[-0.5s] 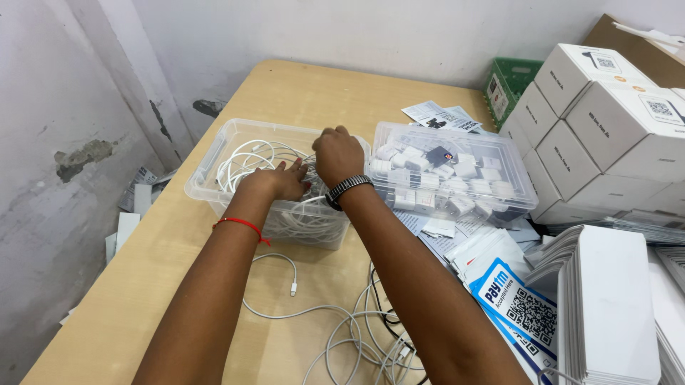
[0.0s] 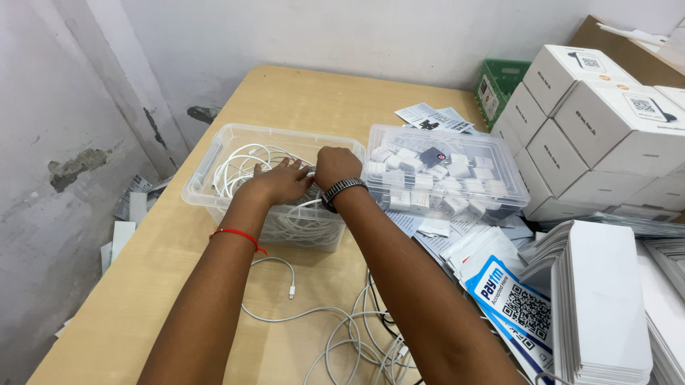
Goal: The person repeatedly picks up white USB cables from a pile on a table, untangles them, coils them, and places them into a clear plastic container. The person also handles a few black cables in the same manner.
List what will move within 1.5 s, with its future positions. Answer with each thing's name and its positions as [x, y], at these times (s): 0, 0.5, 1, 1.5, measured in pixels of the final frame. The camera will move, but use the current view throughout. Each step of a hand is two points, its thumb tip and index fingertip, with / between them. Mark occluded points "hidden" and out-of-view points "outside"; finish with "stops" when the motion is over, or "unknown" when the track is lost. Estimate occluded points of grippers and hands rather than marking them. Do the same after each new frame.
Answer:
left hand: [312, 178]/[310, 167] [314, 188]/[310, 168] [319, 173]/[314, 162] [313, 154]/[315, 138]
right hand: [320, 173]/[327, 167] [316, 186]/[324, 180] [324, 147]/[327, 152] [403, 155]/[392, 149]

